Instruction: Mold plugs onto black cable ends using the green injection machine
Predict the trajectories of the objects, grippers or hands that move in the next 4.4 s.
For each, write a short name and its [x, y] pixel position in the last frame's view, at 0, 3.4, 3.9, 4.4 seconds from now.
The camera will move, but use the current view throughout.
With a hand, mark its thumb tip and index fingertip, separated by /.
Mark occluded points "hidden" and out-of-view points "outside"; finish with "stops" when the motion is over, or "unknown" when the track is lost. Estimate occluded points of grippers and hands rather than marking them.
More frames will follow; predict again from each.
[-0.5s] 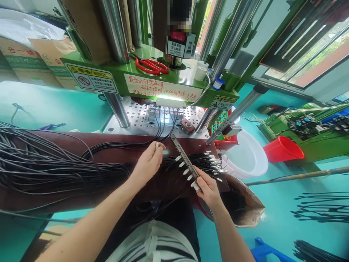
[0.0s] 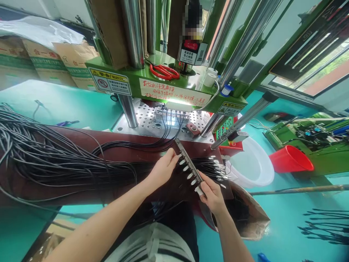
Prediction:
metal connector holder bar: [189, 162] [190, 155] stops
bunch of black cables with molded plugs: [167, 136] [168, 133] [167, 127] [170, 136]
bunch of black cables with white connectors: [178, 189] [179, 173] stops
left hand: [178, 156]/[174, 161] [174, 129]/[170, 133] [172, 123]/[170, 127] [174, 125]/[181, 131]

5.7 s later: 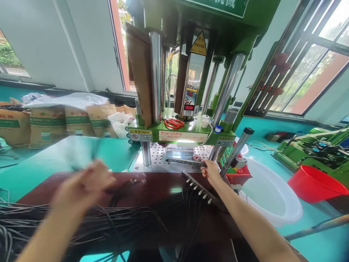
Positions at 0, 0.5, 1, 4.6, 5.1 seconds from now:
metal connector holder bar: [184, 162] [190, 169] [194, 172] hidden hidden
bunch of black cables with white connectors: [191, 209] [191, 209] [194, 210] [184, 176] [185, 175]
right hand: [204, 159]/[202, 160] [207, 178]/[205, 174] [221, 204]/[216, 200] [190, 154]/[190, 153] [191, 153]/[189, 156]

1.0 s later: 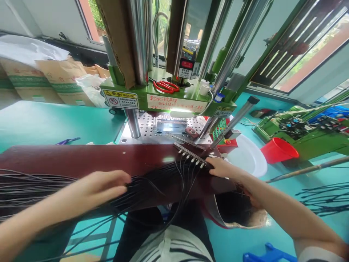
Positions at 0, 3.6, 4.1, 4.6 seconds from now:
bunch of black cables with white connectors: [187, 175] [177, 147] stops
right hand: [213, 170]/[209, 167] [184, 126]/[184, 125] [185, 126]/[183, 129] [182, 125]/[180, 125]

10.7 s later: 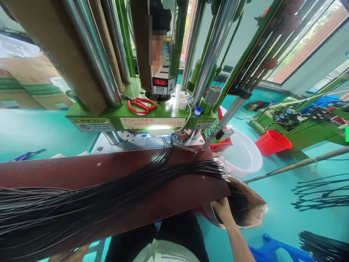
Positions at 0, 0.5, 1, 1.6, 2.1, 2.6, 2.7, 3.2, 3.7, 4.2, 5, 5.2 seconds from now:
bunch of black cables with white connectors: hidden hidden hidden hidden [225, 179] [217, 185] [222, 172] [197, 153] [210, 200] [201, 199] [198, 196] [190, 187]
right hand: [209, 196]/[211, 191] [209, 196]/[212, 189] [212, 198]/[212, 189] [220, 216]/[214, 201] [229, 169]/[217, 162] [222, 171]/[211, 165] [225, 168]/[216, 160] [209, 188]/[202, 187] [204, 189]/[192, 189] [202, 168]/[187, 166] [191, 172]/[180, 165] [188, 163]/[176, 159]

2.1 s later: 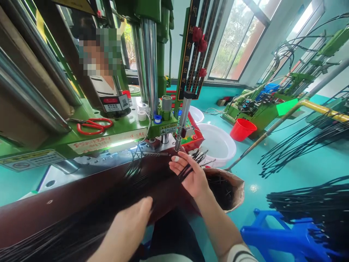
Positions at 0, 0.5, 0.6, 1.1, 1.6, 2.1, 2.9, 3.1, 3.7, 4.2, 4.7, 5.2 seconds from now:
metal connector holder bar: [157, 154] [157, 154] [157, 154] [157, 154] [157, 154] [157, 154] [157, 154] [157, 154] [151, 151] [161, 161] [168, 162] [170, 162]
bunch of black cables with white connectors: [187, 170] [183, 178] [186, 165] [157, 154] [174, 193] [172, 196] [166, 195] [160, 189] [137, 198] [139, 206] [160, 197] [153, 194]
left hand: [148, 209]/[153, 205] [174, 198]/[170, 203] [172, 185]/[167, 188] [157, 162]/[154, 168] [176, 208]/[179, 201] [176, 187]/[181, 197] [170, 175]/[171, 182] [166, 175]/[166, 181] [147, 178]/[150, 185] [150, 184]/[151, 191] [173, 181]/[169, 189] [163, 175]/[159, 182]
right hand: [188, 160]/[178, 157] [183, 164]/[174, 162] [186, 160]/[180, 156] [176, 183]/[173, 185] [166, 184]/[155, 189] [163, 166]/[150, 169] [154, 174]/[142, 170] [150, 166]/[139, 166] [156, 155]/[151, 152] [171, 172]/[170, 172] [177, 175]/[172, 171] [179, 176]/[175, 168]

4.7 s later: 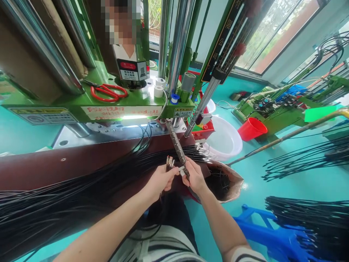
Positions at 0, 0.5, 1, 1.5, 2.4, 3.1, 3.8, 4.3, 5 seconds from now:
metal connector holder bar: [177, 147] [180, 147] [175, 147] [172, 147] [171, 149] [170, 149] [165, 153] [165, 155] [161, 157]
bunch of black cables with white connectors: [167, 178] [161, 174] [165, 177] [160, 177] [162, 182] [162, 184] [160, 187] [159, 187] [156, 188]
left hand: [181, 166]/[176, 173] [173, 158]/[167, 164] [179, 163]/[174, 171] [168, 155]/[165, 160] [166, 154]/[162, 163] [156, 149]/[157, 155] [160, 154]/[158, 163] [152, 152]/[149, 163] [150, 154]/[145, 166]
right hand: [186, 161]/[180, 156] [187, 162]/[183, 154] [183, 165]/[180, 155] [183, 164]/[179, 156] [183, 165]/[178, 157] [182, 165]/[177, 157] [178, 169]/[173, 160] [180, 168]/[173, 161] [177, 172]/[171, 162]

